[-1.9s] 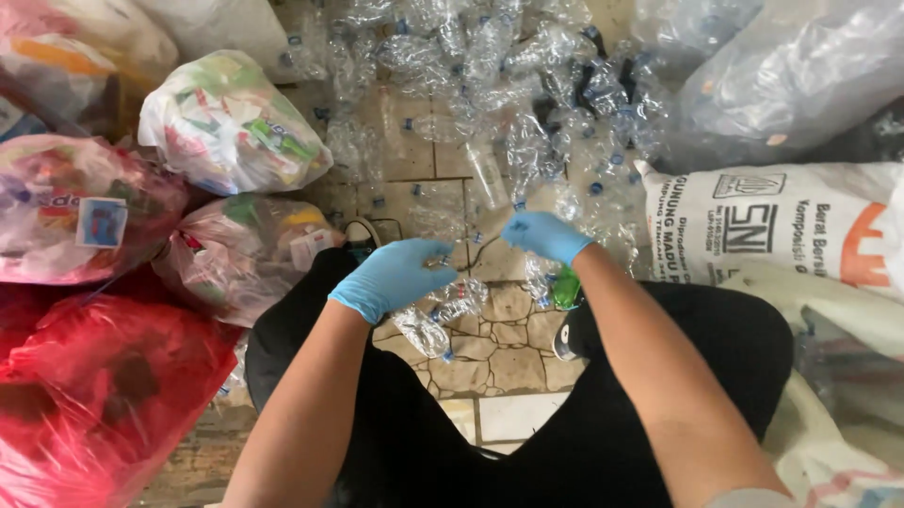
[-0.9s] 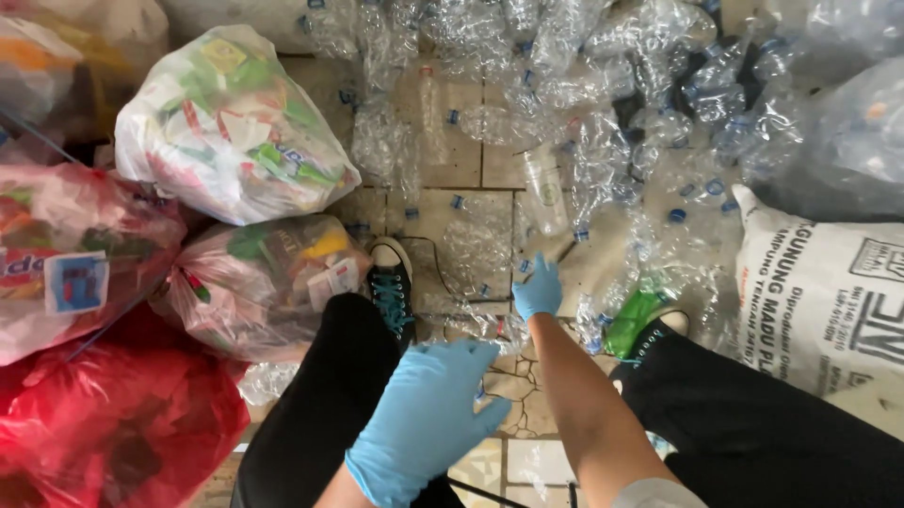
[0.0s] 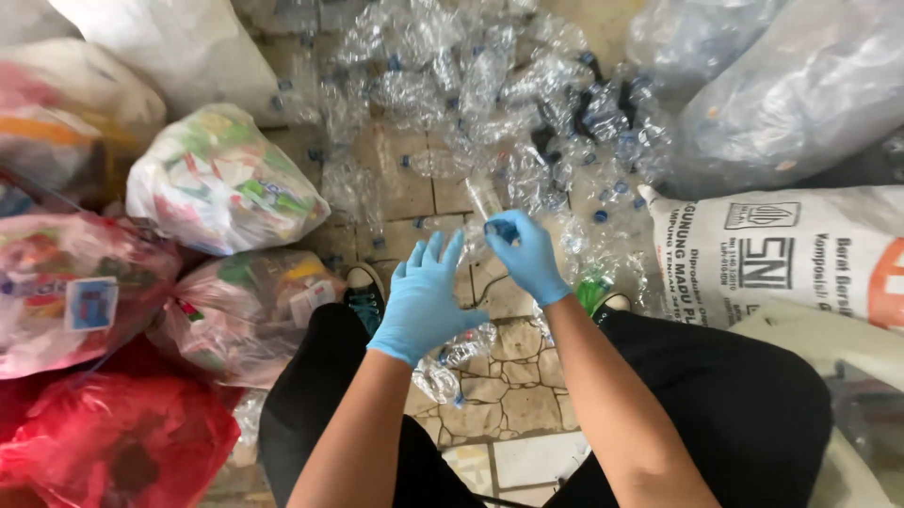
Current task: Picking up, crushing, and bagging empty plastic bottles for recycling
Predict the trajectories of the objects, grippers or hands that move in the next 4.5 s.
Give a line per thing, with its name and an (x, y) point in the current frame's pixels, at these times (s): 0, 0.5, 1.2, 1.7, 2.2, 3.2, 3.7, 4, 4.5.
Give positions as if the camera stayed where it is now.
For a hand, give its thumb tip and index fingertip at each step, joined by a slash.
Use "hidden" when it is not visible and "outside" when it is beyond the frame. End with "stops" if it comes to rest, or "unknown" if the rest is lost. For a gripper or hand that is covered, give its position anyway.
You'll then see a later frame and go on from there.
clear plastic bottle with blue neck: (468, 243) (473, 289) (461, 324) (490, 382) (468, 343) (454, 334) (464, 381) (476, 370) (459, 335)
left hand: (485, 322)/(457, 235) (477, 275)/(469, 239) (472, 258)/(455, 264) (477, 307)/(498, 305) (480, 281)/(472, 276) (462, 270)/(442, 272) (467, 297)/(463, 290) (496, 322)/(496, 314) (473, 274)/(463, 275)
right hand: (481, 237)/(488, 224) (464, 319)/(482, 249) (441, 347)/(443, 345) (494, 337)/(453, 349) (467, 341)/(453, 332) (446, 349)/(459, 344) (473, 365)/(459, 345) (477, 365)/(462, 352) (447, 348)/(445, 328)

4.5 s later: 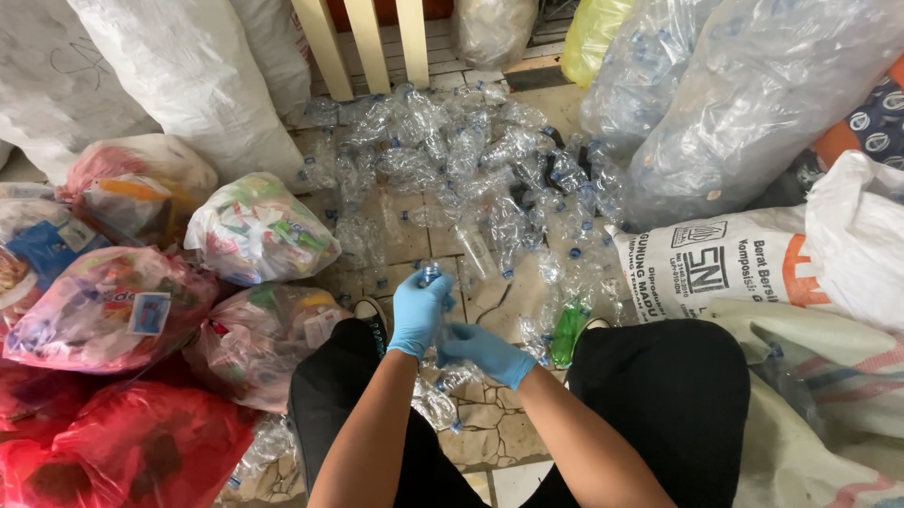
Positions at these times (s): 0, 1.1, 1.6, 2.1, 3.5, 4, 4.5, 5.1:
clear plastic bottle with blue neck: (442, 319) (475, 324) (479, 292) (480, 293) (478, 294) (666, 264) (784, 369) hidden
left hand: (454, 278)/(447, 281) (474, 283)/(467, 288) (497, 257)/(493, 262) (491, 262)/(486, 263) (495, 269)/(496, 266) (507, 266)/(511, 232) (469, 274)/(474, 246) (419, 259)/(425, 241)
right hand: (438, 350)/(437, 338) (483, 322)/(467, 333) (469, 320)/(469, 317) (475, 303)/(478, 288) (469, 323)/(479, 316) (637, 291)/(654, 276) (802, 395)/(845, 361) (597, 235)/(590, 214)

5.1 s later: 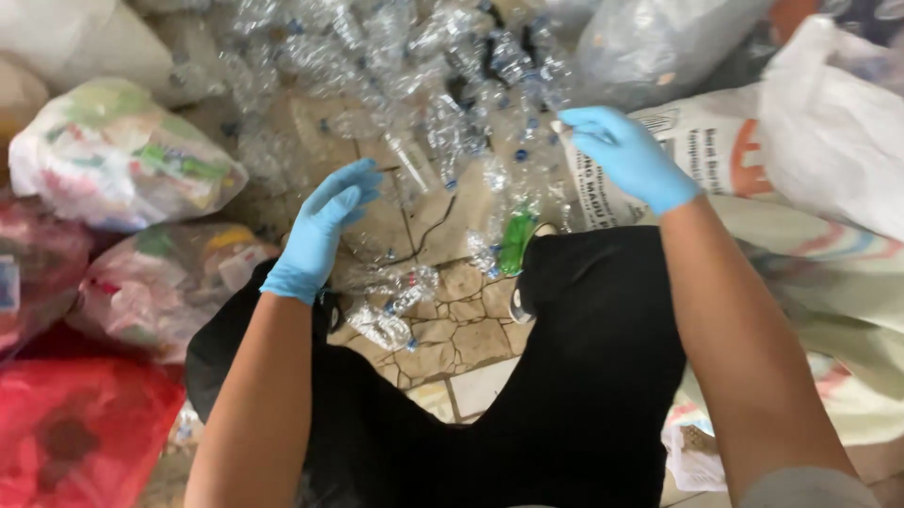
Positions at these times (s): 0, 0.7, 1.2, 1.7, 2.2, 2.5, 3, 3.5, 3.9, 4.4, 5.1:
clear plastic bottle with blue neck: (412, 289) (409, 276) (411, 228) (376, 191) (347, 224) (345, 256) (344, 259) (309, 279) (350, 283) (348, 265) (360, 319)
left hand: (361, 189)/(367, 163) (384, 239)/(372, 217) (396, 234)/(378, 214) (409, 177)/(390, 190) (388, 187)/(375, 196) (401, 193)/(381, 192) (383, 194)/(378, 186) (347, 182)/(331, 190) (372, 210)/(364, 209) (369, 191)/(358, 201) (418, 244)/(419, 225)
right hand: (577, 142)/(569, 115) (440, 292)/(434, 285) (439, 245)/(446, 241) (400, 220)/(411, 213) (383, 248)/(397, 248) (388, 284)/(392, 265) (391, 285)/(394, 270) (341, 289)/(348, 250) (395, 296)/(380, 287) (381, 268)/(415, 263) (398, 320)/(406, 335)

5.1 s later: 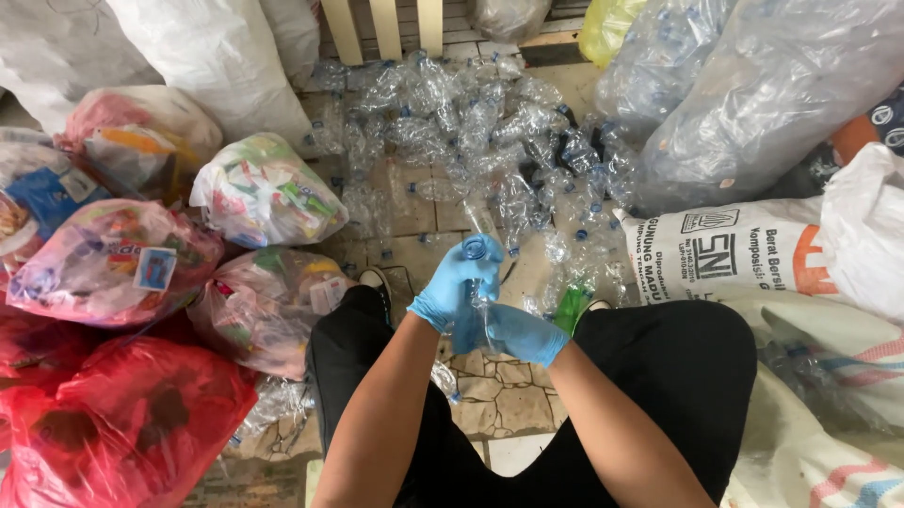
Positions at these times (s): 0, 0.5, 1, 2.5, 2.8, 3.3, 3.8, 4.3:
clear plastic bottle with blue neck: (477, 296) (463, 264) (460, 281) (469, 283) (454, 277) (472, 303) (476, 292) (481, 280)
left hand: (498, 269)/(499, 255) (484, 233)/(467, 231) (464, 242)/(453, 242) (482, 257)/(466, 255) (469, 242)/(455, 246) (490, 292)/(480, 281) (511, 270)/(499, 267) (495, 265)/(488, 261)
right hand: (478, 325)/(476, 345) (455, 291)/(478, 287) (486, 286)/(464, 277) (464, 317)/(466, 303) (452, 305)/(467, 293) (507, 330)/(467, 316) (467, 317)/(476, 337) (479, 292)/(490, 290)

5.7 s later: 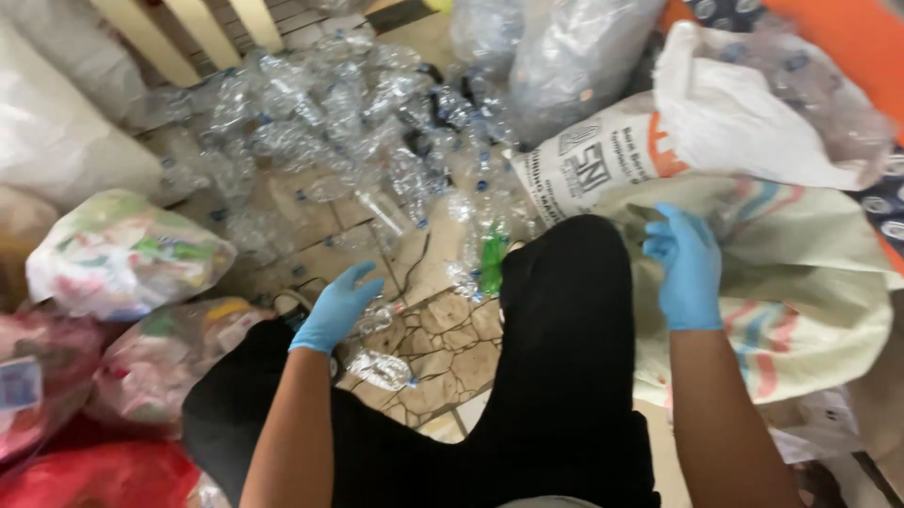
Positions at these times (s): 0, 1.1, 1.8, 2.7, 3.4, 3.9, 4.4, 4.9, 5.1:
crumpled clear plastic bottle with blue neck: (379, 370) hidden hidden (336, 300) (334, 315) (310, 333) (333, 318) (344, 334) (355, 349)
left hand: (383, 287)/(375, 268) (383, 294)/(375, 295) (393, 310)/(381, 299) (344, 278)/(333, 256) (332, 264)/(328, 270) (285, 281)/(313, 288) (319, 275)/(321, 286) (334, 298)/(357, 299) (352, 322)/(380, 318)
right hand: (665, 212)/(667, 212) (380, 318)/(382, 313) (396, 302)/(390, 296) (390, 328)/(394, 306) (373, 331)/(366, 318) (349, 355)/(339, 327) (355, 337)/(382, 331) (378, 355)/(369, 337) (381, 380)/(376, 368)

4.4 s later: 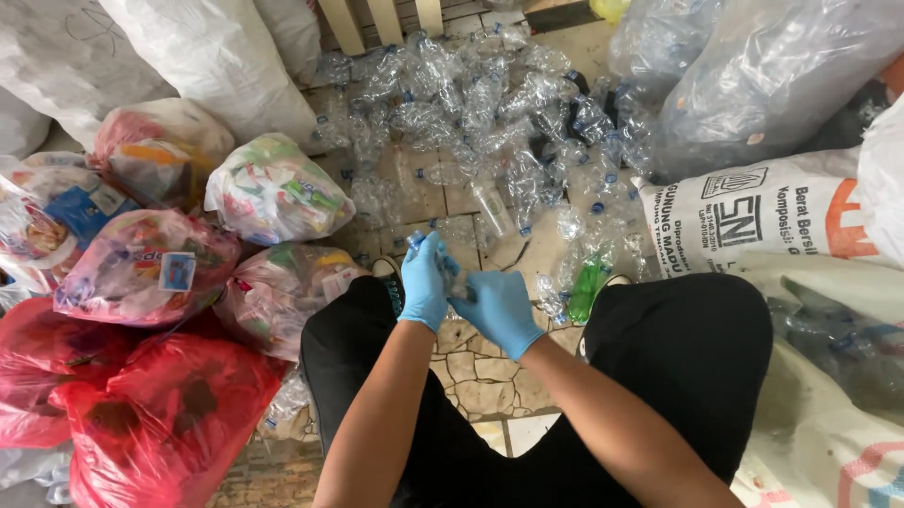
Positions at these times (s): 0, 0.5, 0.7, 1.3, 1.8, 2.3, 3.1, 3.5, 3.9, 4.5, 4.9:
crumpled clear plastic bottle with blue neck: (444, 274) (455, 289) (464, 305) (456, 279) (462, 287) (463, 280) (453, 278) (467, 281) (445, 272) (528, 265) (856, 296)
left hand: (434, 234)/(432, 245) (449, 256)/(467, 263) (465, 281)/(488, 285) (459, 238)/(455, 243) (433, 247)/(440, 256) (469, 240)/(472, 244) (446, 243)/(454, 261) (478, 248)/(479, 252) (444, 244)/(442, 249) (520, 291)/(523, 239) (511, 306)/(518, 260)
right hand: (452, 299)/(477, 301) (471, 320)/(465, 302) (468, 345)/(464, 333) (458, 298)/(468, 294) (485, 282)/(470, 280) (459, 312)/(466, 314) (464, 289)/(455, 284) (465, 307)/(466, 299) (447, 296)/(456, 284) (551, 290)/(568, 280) (837, 327)/(874, 323)

